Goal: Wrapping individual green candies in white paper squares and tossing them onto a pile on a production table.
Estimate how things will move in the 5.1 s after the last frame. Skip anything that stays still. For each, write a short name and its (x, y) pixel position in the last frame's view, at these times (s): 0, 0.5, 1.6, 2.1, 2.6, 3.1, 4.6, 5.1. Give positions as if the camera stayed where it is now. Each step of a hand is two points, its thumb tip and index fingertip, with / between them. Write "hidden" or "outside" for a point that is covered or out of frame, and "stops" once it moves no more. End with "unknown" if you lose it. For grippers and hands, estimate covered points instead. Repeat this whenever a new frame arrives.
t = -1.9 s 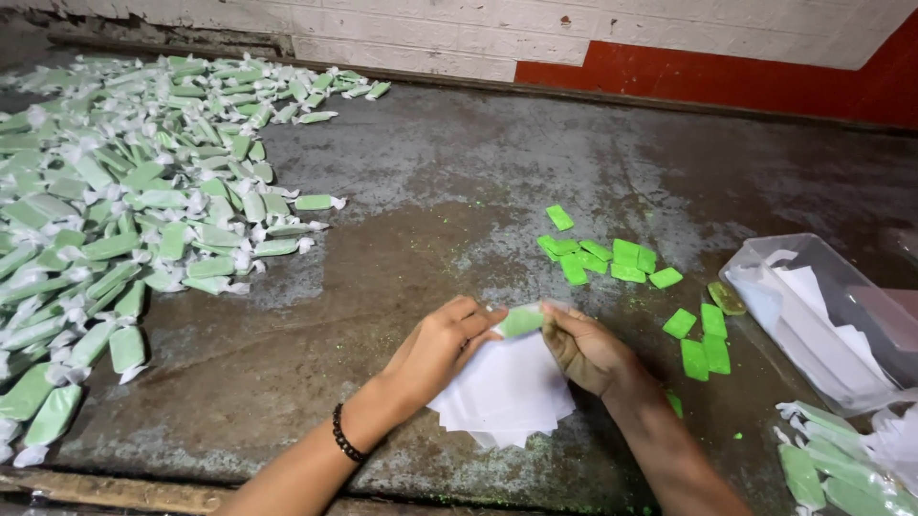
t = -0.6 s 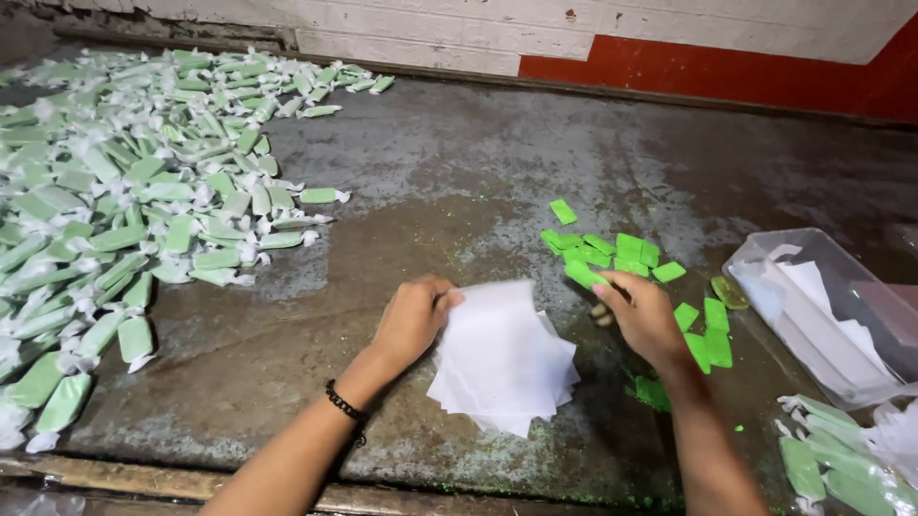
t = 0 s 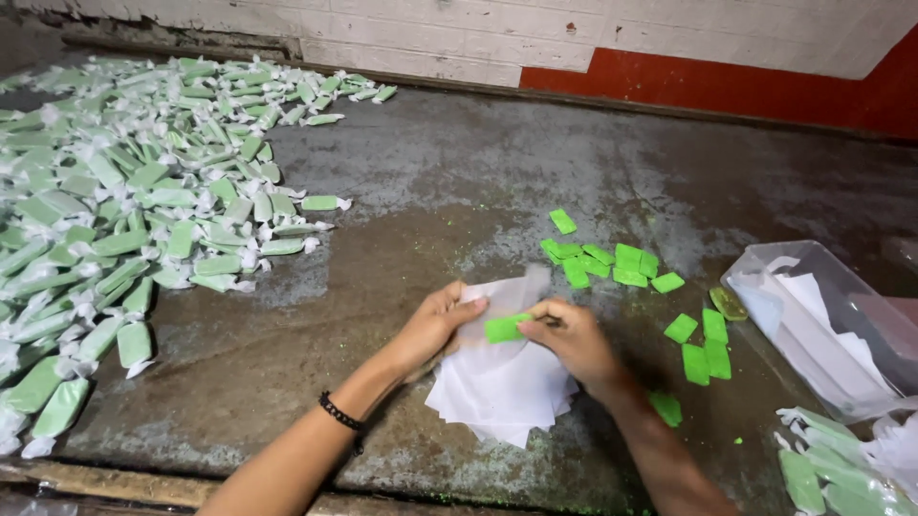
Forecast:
green candy: (506, 328) (508, 324) (508, 325) (509, 326) (511, 325) (511, 325) (525, 336) (519, 319)
white paper square: (502, 315) (508, 318) (508, 323) (512, 325) (512, 324) (513, 325) (519, 329) (516, 319)
left hand: (492, 306)/(485, 307) (500, 334)/(488, 271) (501, 332)/(496, 280) (501, 334)/(499, 281) (504, 330)/(501, 284) (502, 331)/(501, 283) (512, 341)/(513, 326) (502, 336)/(508, 309)
right hand: (518, 325)/(522, 318) (520, 324)/(532, 286) (514, 326)/(517, 318) (517, 320)/(521, 323) (520, 324)/(522, 322) (522, 317)/(525, 324) (537, 324)/(525, 320) (544, 309)/(538, 305)

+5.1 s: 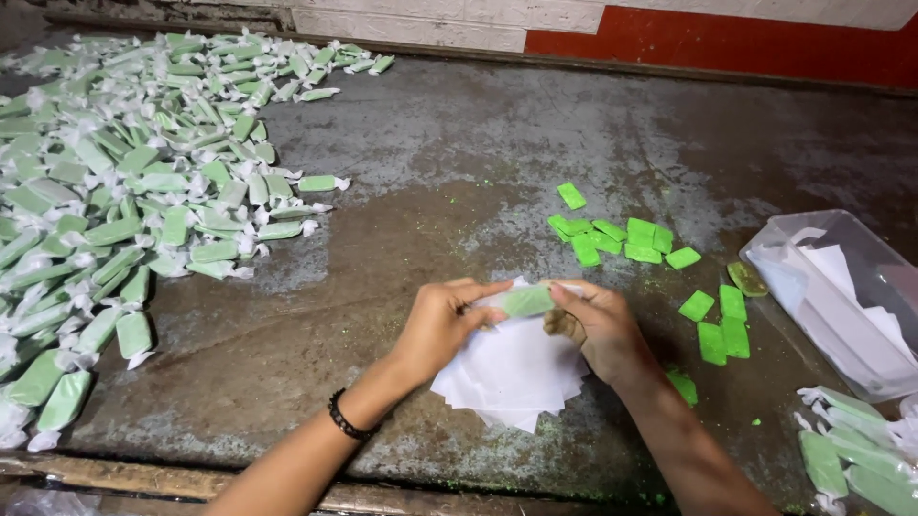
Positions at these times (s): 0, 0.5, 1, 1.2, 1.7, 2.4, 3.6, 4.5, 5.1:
green candy: (526, 301) (539, 318) hidden hidden hidden hidden hidden hidden hidden
green candy: (683, 387) (683, 387) (683, 387) (683, 387) (683, 387) (683, 387) (683, 387) (634, 344) (526, 313)
white paper square: (524, 301) (539, 318) hidden hidden hidden hidden hidden hidden hidden
white paper square: hidden hidden (502, 327) (505, 303) (508, 261) (524, 294) (524, 313) (494, 284) (511, 298)
left hand: (508, 320)/(515, 292) (522, 332)/(508, 333) (473, 318)/(454, 290) (465, 297)/(460, 289) (465, 281)/(466, 285) (479, 287)/(475, 275) (479, 287)/(486, 281) (480, 274)/(485, 275) (512, 302)/(512, 299)
right hand: (553, 289)/(547, 286) (559, 294)/(569, 291) (543, 327)/(562, 322) (546, 320)/(564, 328) (545, 317)/(556, 323) (561, 282)/(557, 285) (536, 311)/(562, 264) (640, 362)/(641, 343) (544, 307)/(545, 283)

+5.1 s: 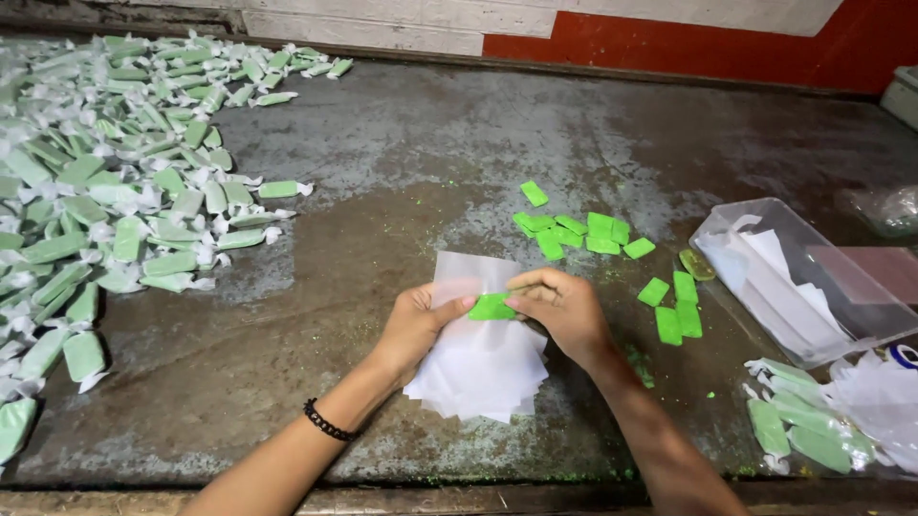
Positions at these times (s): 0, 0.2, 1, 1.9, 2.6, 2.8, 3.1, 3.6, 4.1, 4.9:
white paper square: (478, 294) (465, 293) (485, 293) (487, 297) (492, 301) (500, 291) (503, 295) (482, 295) (486, 306) (489, 292)
left hand: (478, 298)/(478, 295) (469, 286)/(468, 285) (475, 290)/(467, 281) (470, 291)/(469, 277) (473, 293)/(471, 274) (452, 278)/(456, 247) (495, 319)/(492, 289) (478, 303)/(452, 255) (483, 322)/(478, 309) (469, 311)/(463, 309)
right hand: (510, 301)/(509, 278) (503, 316)/(515, 262) (509, 293)/(509, 302) (503, 290)/(510, 314) (507, 295)/(507, 295) (514, 293)/(513, 290) (514, 300)/(512, 295) (493, 313)/(512, 256) (501, 312)/(499, 303) (525, 274)/(519, 284)

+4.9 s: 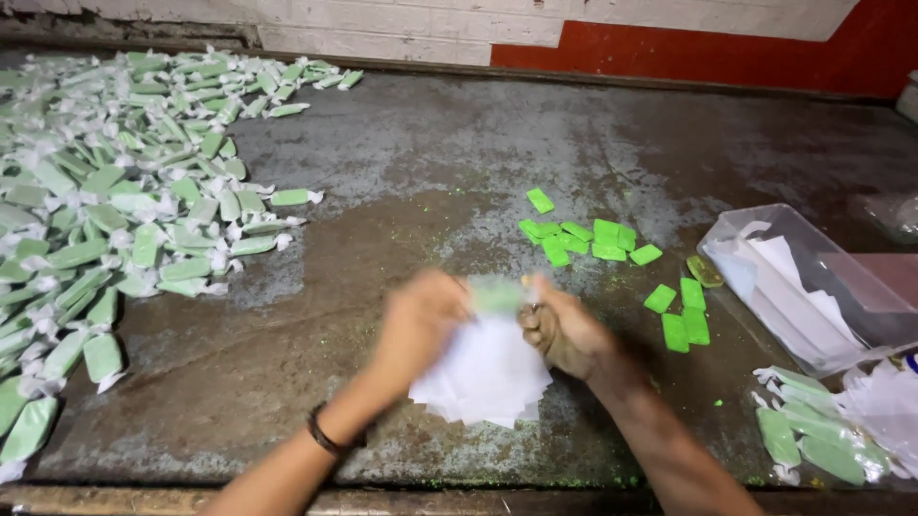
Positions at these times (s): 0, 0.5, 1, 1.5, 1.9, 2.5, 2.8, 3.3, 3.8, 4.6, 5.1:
green candy: (660, 298) (660, 298) (660, 298) (624, 299) (482, 310) (490, 312) (493, 309) (513, 294) (497, 312) (482, 313) (499, 321)
white paper square: hidden (486, 317) (470, 280) (460, 301) (471, 306) (491, 310) (496, 309) (516, 294) (508, 306) (483, 299) (510, 311)
left hand: (475, 315)/(470, 312) (448, 319)/(441, 295) (447, 286)/(444, 274) (451, 284)/(461, 292) (484, 304)/(482, 303) (492, 302)/(480, 306) (492, 311)/(482, 307) (450, 289)/(442, 234) (498, 338)/(496, 316) (487, 313)/(458, 249) (495, 339)/(494, 316)
right hand: (532, 279)/(527, 289) (517, 309)/(538, 327) (565, 274)/(577, 283) (621, 311)/(631, 293) (497, 311)/(504, 290) (505, 315)/(503, 305) (510, 308)/(508, 304) (525, 294)/(527, 294) (510, 309)/(510, 303) (504, 304)/(531, 257) (510, 312)/(511, 304)

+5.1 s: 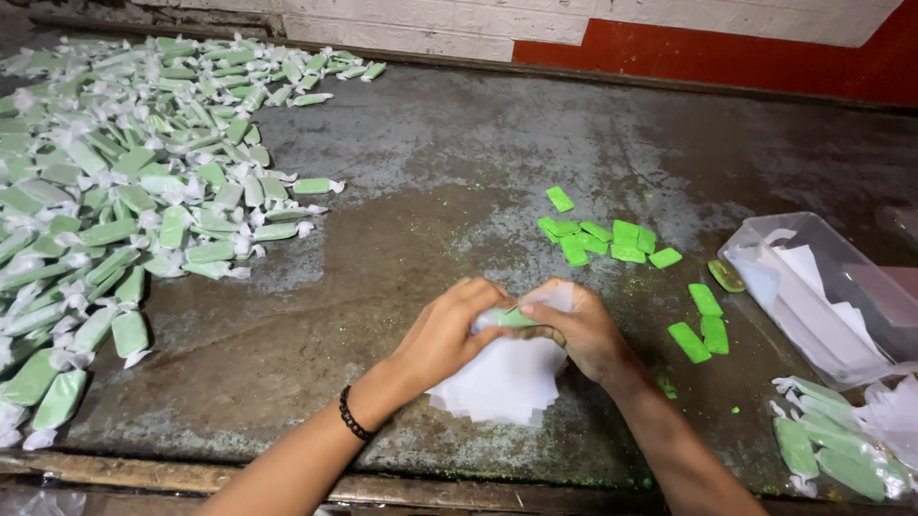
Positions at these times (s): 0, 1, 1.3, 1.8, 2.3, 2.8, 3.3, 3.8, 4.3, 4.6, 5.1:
green candy: (516, 317) (533, 324) (395, 145) hidden hidden hidden hidden hidden hidden hidden hidden
rounded green candy: (726, 275) (726, 275) (726, 275) (713, 274) (578, 268) (509, 309) (530, 300) (513, 307) (506, 309) (520, 317) (519, 300)
white paper square: (525, 308) (533, 324) (395, 145) hidden hidden hidden hidden hidden hidden hidden hidden
white paper square: hidden hidden hidden (501, 302) (489, 282) (513, 302) (533, 297) (524, 300) (512, 295) (520, 309) (522, 298)
left hand: (510, 335)/(510, 313) (521, 338)/(498, 337) (431, 236)/(435, 218) (458, 303)/(450, 309) (474, 294)/(477, 279) (504, 300)/(492, 274) (474, 286)/(484, 240) (519, 319)/(512, 312) (506, 308)/(478, 260) (515, 319)/(514, 305) (512, 321)/(516, 292)
right hand: (525, 310)/(525, 302) (545, 299)/(558, 299) (598, 263)/(589, 260) (698, 286)/(727, 282) (609, 267)/(603, 258) (532, 307)/(542, 256) (546, 295)/(542, 283) (536, 312)/(531, 305) (526, 318)/(544, 255) (542, 311)/(534, 305) (558, 290)/(552, 287)

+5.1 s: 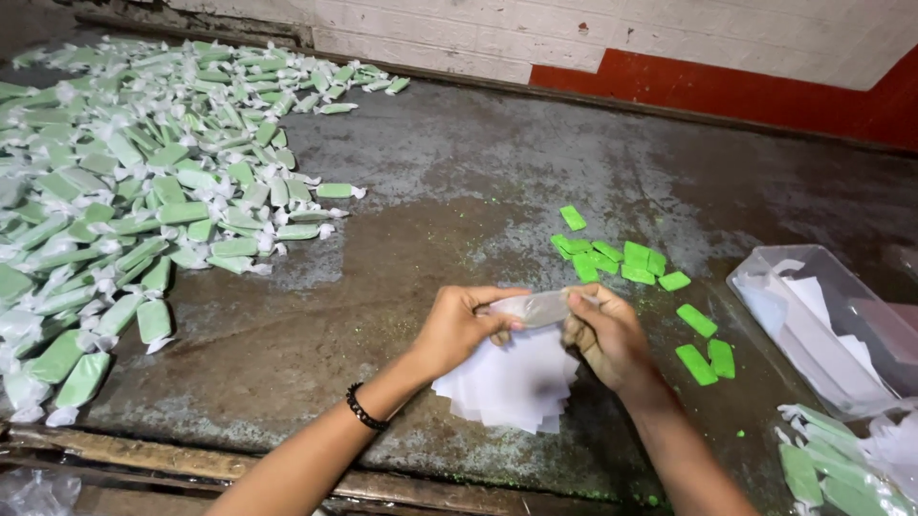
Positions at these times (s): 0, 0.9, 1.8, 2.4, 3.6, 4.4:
rounded green candy: (534, 308) (408, 129) hidden hidden hidden hidden
green candy: (696, 364) (696, 364) (696, 364) (666, 360) (513, 303) (555, 298)
white paper square: (534, 308) (406, 132) hidden hidden hidden hidden
white paper square: hidden hidden (520, 323) (500, 277) (523, 298) (562, 300)
left hand: (525, 329)/(530, 302) (462, 244)/(477, 239) (479, 296)/(479, 308) (456, 273)/(459, 278) (513, 302)/(501, 248) (484, 305)/(493, 236)
right hand: (568, 303)/(562, 301) (563, 298)/(558, 297) (555, 303)/(559, 279) (658, 352)/(660, 334) (547, 308)/(553, 301) (574, 311)/(566, 293)

